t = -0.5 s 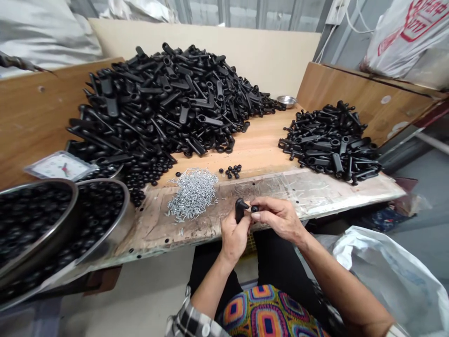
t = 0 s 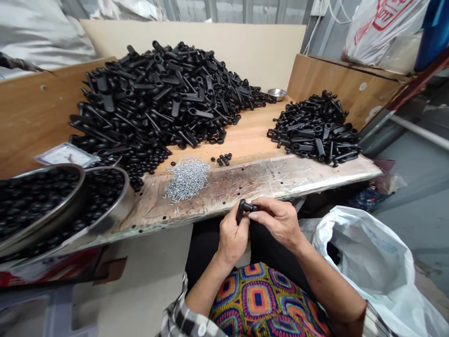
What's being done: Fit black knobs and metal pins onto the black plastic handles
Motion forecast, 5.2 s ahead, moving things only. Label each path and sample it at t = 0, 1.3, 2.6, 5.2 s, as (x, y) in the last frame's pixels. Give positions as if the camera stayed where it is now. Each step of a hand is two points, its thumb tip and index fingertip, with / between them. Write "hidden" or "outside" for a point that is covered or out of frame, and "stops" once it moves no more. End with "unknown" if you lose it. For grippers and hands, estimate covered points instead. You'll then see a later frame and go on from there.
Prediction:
black plastic handle: (241, 211) (269, 226) hidden hidden
left hand: (247, 215)/(251, 210) (280, 239)/(277, 246) (227, 192)/(220, 182) (213, 199)/(210, 186)
right hand: (253, 215)/(250, 208) (271, 224)/(264, 218) unknown

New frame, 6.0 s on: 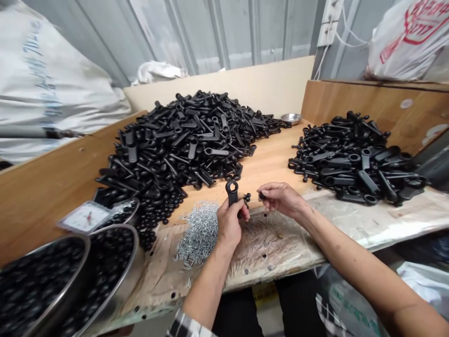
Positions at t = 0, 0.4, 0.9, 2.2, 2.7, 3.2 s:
black plastic handle: (233, 197) (232, 207) (234, 278) outside (247, 317) (250, 329)
small black knob: (261, 196) (254, 202) (283, 264) (300, 331) (261, 314) (263, 327)
left hand: (243, 199)/(244, 199) (241, 203)/(242, 206) (239, 274)/(237, 257) outside/(280, 333) (259, 322)/(257, 312) outside/(263, 325)
right hand: (263, 194)/(259, 193) (257, 202)/(253, 199) (288, 264)/(282, 259) (306, 335)/(293, 324) (266, 315)/(258, 304) (268, 329)/(260, 314)

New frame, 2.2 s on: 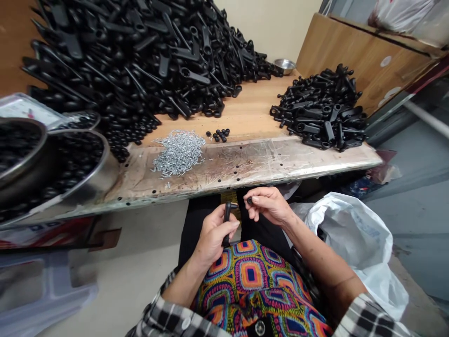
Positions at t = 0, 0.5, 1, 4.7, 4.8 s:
black plastic handle: (227, 224) (214, 200) (216, 205) hidden hidden
small black knob: (250, 200) (225, 193) (225, 199) hidden hidden
left hand: (239, 221)/(237, 208) (223, 202)/(222, 198) (224, 209)/(225, 204) (176, 220)/(184, 220) (160, 228)/(176, 229)
right hand: (253, 200)/(246, 199) (228, 191)/(223, 189) (228, 198)/(224, 195) (264, 161)/(262, 158) (265, 161)/(264, 158)

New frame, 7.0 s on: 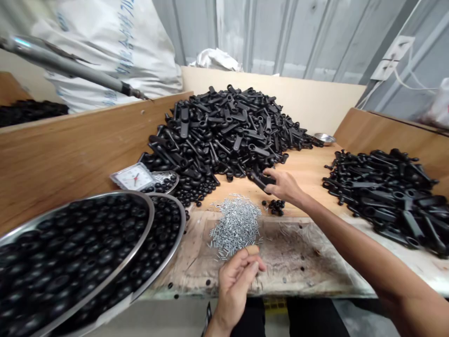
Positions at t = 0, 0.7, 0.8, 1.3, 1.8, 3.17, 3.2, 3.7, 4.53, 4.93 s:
black plastic handle: (258, 182) (285, 230) (286, 228) (286, 216) (284, 213) outside outside outside outside (358, 326)
black plastic handle: (267, 179) (304, 207) (303, 207) (303, 211) (303, 216) stops
small black knob: hidden hidden hidden (282, 201) (303, 194) outside outside outside outside hidden
left hand: (252, 265)/(255, 252) (276, 233)/(284, 223) (276, 230)/(283, 227) (291, 215)/(287, 215) (293, 221)/(293, 213) outside/(330, 319) outside/(329, 317) outside/(326, 319) outside/(328, 320) outside/(349, 295)
right hand: (269, 189)/(263, 178) (310, 211)/(307, 209) (306, 208)/(304, 206) (288, 204)/(282, 202) (302, 199)/(298, 197) outside outside outside outside (380, 330)/(364, 323)

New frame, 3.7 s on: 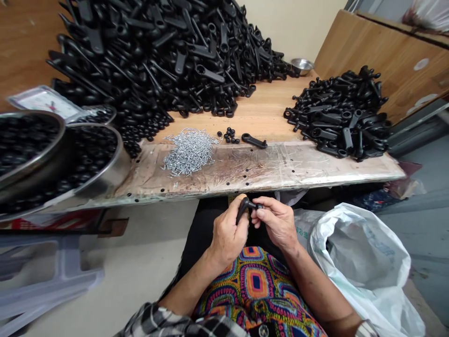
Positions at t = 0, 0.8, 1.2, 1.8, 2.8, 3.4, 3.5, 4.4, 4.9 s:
black plastic handle: (242, 210) (251, 210) (264, 196) (343, 159) hidden hidden hidden hidden hidden
black plastic handle: (254, 141) (254, 141) (254, 141) (254, 141) (254, 141) (252, 138) (241, 137) (198, 173) (197, 172)
left hand: (244, 212)/(246, 197) (247, 216)/(246, 197) (266, 204)/(263, 181) (227, 170)/(219, 154) (223, 171)/(221, 163) (217, 169)/(215, 163) (210, 161)/(216, 163) (195, 157)/(206, 150) (203, 167)/(211, 158)
right hand: (257, 213)/(255, 202) (261, 209)/(256, 210) (274, 194)/(269, 194) (346, 153)/(342, 157) (307, 140)/(309, 139) (259, 147)/(258, 147) (252, 148)/(251, 149) (219, 130)/(216, 132) (217, 132)/(217, 134)

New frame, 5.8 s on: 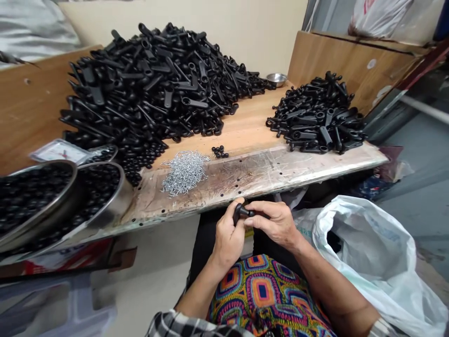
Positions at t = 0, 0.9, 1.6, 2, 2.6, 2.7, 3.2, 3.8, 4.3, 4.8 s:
black plastic handle: (239, 213) (247, 219) (254, 202) (262, 179) (241, 173) (250, 178) (331, 162) (364, 159) (338, 149) hidden
small black knob: (251, 213) (259, 219) hidden hidden hidden hidden hidden (353, 154) hidden hidden
left hand: (244, 215)/(243, 202) (251, 222)/(248, 205) (248, 208)/(249, 189) (254, 184)/(257, 172) (248, 170)/(249, 166) (255, 171)/(258, 168) (250, 174)/(243, 162) (248, 175)/(244, 165) (248, 174)/(244, 165) (224, 171)/(221, 162)
right hand: (247, 222)/(243, 214) (262, 226)/(254, 215) (259, 207)/(254, 202) (285, 148)/(275, 119) (260, 190)/(255, 176) (262, 196)/(254, 184) (339, 170)/(336, 171) (359, 163)/(362, 162) (334, 150)/(337, 146) (301, 154)/(299, 149)

